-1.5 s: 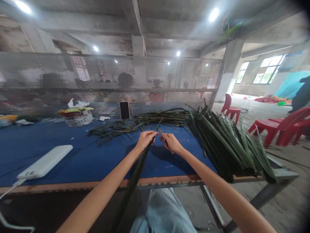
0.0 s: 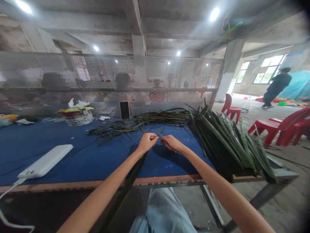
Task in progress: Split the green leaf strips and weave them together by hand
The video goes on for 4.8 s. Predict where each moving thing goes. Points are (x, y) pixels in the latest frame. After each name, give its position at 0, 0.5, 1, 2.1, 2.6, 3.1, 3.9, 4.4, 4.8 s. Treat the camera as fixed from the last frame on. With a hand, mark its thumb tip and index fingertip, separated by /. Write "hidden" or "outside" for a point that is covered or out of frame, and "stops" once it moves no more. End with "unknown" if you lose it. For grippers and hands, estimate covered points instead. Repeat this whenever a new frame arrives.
long green palm leaf: (138, 168) (139, 166) (139, 166) (139, 165) (139, 165) (141, 162) (143, 158) (146, 155) (143, 158)
left hand: (159, 138)/(157, 143) (162, 137)/(160, 141) (161, 138)/(160, 142) (159, 138)/(158, 142) (159, 138)/(159, 142) (162, 140)/(162, 142) (163, 139)/(163, 140) (162, 140)/(164, 139) (162, 138)/(162, 140)

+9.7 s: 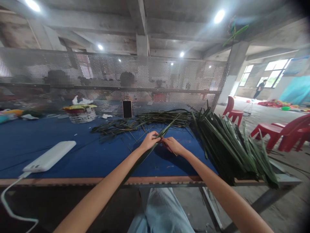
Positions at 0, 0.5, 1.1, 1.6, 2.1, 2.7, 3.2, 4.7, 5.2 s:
long green palm leaf: (151, 150) (152, 148) (153, 147) stops
left hand: (162, 139)/(160, 138) (162, 140)/(162, 138) (161, 142)/(163, 137) (163, 138)/(161, 136) (148, 123)/(160, 132) (164, 139)/(162, 142) (163, 138)/(163, 134) (161, 137)/(160, 140) (161, 137)/(159, 141)
right hand: (162, 138)/(165, 147) (165, 134)/(167, 144) (167, 133)/(169, 144) (166, 133)/(168, 143) (167, 133)/(168, 142) (169, 134)/(169, 141) (168, 135)/(168, 141) (165, 136)/(167, 144) (165, 137)/(166, 144)

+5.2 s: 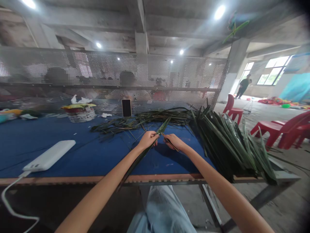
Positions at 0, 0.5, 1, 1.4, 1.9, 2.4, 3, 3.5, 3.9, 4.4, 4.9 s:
long green palm leaf: (154, 144) (155, 141) (158, 137) (159, 136) stops

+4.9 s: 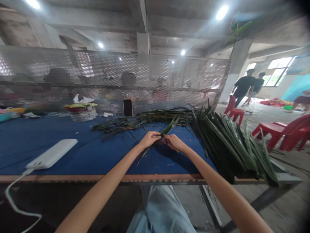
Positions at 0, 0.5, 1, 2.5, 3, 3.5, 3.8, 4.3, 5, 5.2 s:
long green palm leaf: (162, 135) (162, 135) (162, 134) (160, 136) (160, 135) (160, 131) (158, 130) (158, 130) stops
small metal snips: (168, 141) (167, 142) (167, 141) (175, 127) (172, 130) (172, 127) (167, 135) (167, 136) (166, 140) (165, 139)
left hand: (163, 138)/(163, 138) (164, 139)/(162, 139) (163, 137)/(162, 139) (163, 137)/(162, 137) (165, 137)/(164, 138) (163, 134)/(162, 136) (160, 132)/(160, 135) (160, 132)/(158, 137) stops
right hand: (165, 136)/(167, 144) (164, 136)/(167, 145) (164, 135)/(167, 144) (169, 127)/(168, 133) (164, 133)/(165, 136) (170, 125)/(170, 131) (164, 133)/(164, 137) (164, 134)/(164, 138) (164, 136)/(162, 141) (163, 137)/(161, 142)

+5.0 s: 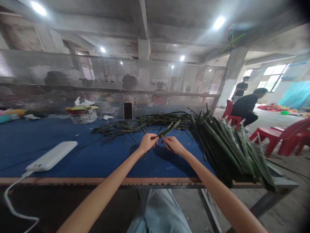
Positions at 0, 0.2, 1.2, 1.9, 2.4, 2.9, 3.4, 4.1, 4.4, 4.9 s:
long green palm leaf: (160, 135) (160, 135) (159, 135) (160, 137) (156, 149) (158, 148) (161, 140) (157, 146) (156, 149) (155, 151)
small metal snips: (166, 143) (165, 143) (164, 142) (178, 132) (188, 132) (187, 129) (179, 129) (172, 131) (170, 134) (171, 136)
left hand: (160, 137)/(158, 143) (160, 137)/(158, 144) (161, 138)/(159, 139) (161, 138)/(160, 139) (154, 155)/(149, 154) (153, 155)/(152, 152) (173, 125)/(172, 128) (165, 124)/(165, 124) (166, 128)/(167, 129) (166, 129)/(168, 130)
right hand: (164, 139)/(162, 144) (163, 140)/(161, 145) (163, 140)/(162, 146) (171, 129)/(171, 134) (182, 124)/(182, 130) (179, 124)/(177, 125) (169, 129)/(171, 134) (169, 129)/(168, 135) (169, 129)/(168, 136) (169, 132)/(167, 137)

